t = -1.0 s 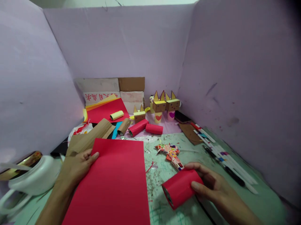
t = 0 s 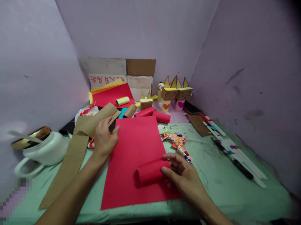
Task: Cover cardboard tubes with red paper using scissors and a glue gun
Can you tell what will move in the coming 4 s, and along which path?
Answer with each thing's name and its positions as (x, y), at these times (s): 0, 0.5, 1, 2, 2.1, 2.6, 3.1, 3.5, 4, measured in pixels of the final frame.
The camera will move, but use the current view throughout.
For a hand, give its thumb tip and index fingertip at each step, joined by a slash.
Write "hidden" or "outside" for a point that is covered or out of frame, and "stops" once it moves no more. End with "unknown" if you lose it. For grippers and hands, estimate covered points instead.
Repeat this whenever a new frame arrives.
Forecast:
red paper sheet: (135, 156) (139, 152) (142, 152) (142, 151) (142, 152) (143, 150) (144, 150) (146, 147) (147, 147)
red-covered cardboard tube: (154, 171) (158, 176) (164, 181) (166, 181) (166, 181) (164, 180) (166, 178) hidden hidden
left hand: (121, 130)/(117, 122) (152, 181)/(158, 165) (158, 187)/(161, 172) (154, 190)/(162, 175) (154, 189)/(163, 174) (154, 192)/(162, 171) (154, 185)/(163, 173) (155, 183)/(165, 174) (159, 190)/(166, 173)
right hand: (159, 167)/(161, 160) (185, 204)/(180, 188) (181, 193)/(177, 194) (182, 192)/(180, 195) (180, 192)/(178, 192) (181, 188)/(179, 194) (176, 191)/(179, 175) (171, 193)/(178, 164) (180, 193)/(175, 161)

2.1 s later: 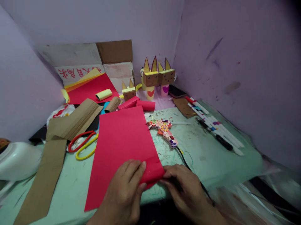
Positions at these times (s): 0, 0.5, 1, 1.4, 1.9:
red paper sheet: (123, 147) (125, 145) (126, 144) (128, 141) (129, 140)
right hand: (165, 178)/(163, 180) (167, 174)/(164, 181) (162, 178)/(162, 162) (157, 181)/(161, 152) (166, 179)/(160, 149)

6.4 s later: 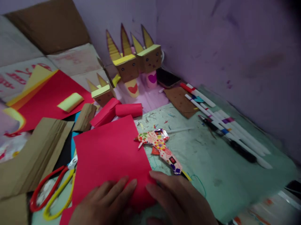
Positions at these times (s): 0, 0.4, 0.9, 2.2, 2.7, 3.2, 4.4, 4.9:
red paper sheet: (111, 162) (106, 179) (113, 175) (108, 164) (109, 162) (110, 160) (106, 170) (107, 162)
left hand: (129, 203)/(137, 183) (77, 218)/(83, 189) (84, 190)/(88, 187) (123, 198)/(129, 182) unknown
right hand: (148, 213)/(145, 185) (132, 207)/(130, 186) (135, 212)/(133, 183) unknown

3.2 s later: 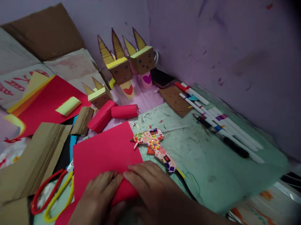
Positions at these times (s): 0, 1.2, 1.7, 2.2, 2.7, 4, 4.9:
red paper sheet: (106, 161) (103, 171) (103, 163) (97, 163) (95, 170) (98, 174) (96, 187)
right hand: (128, 200)/(125, 177) (162, 203)/(155, 206) (147, 205)/(144, 215) (126, 185)/(119, 176) (141, 189)/(135, 175) (131, 180)/(121, 180) (133, 180)/(124, 173)

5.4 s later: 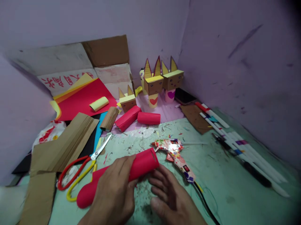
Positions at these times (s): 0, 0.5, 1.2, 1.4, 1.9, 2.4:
red paper sheet: (120, 177) (121, 199) (110, 169) (113, 193) (120, 192) (125, 173)
red-covered cardboard tube: hidden (122, 197) (110, 168) (114, 194) (128, 200) (129, 164)
left hand: (130, 177)/(137, 159) outside/(120, 167) (106, 181)/(116, 161) (105, 202)/(112, 155) (115, 195)/(116, 160) (125, 197)/(130, 159)
right hand: (156, 196)/(156, 164) outside/(93, 183) (87, 199)/(86, 157) (82, 212)/(74, 177) outside/(82, 184) (99, 191)/(97, 162)

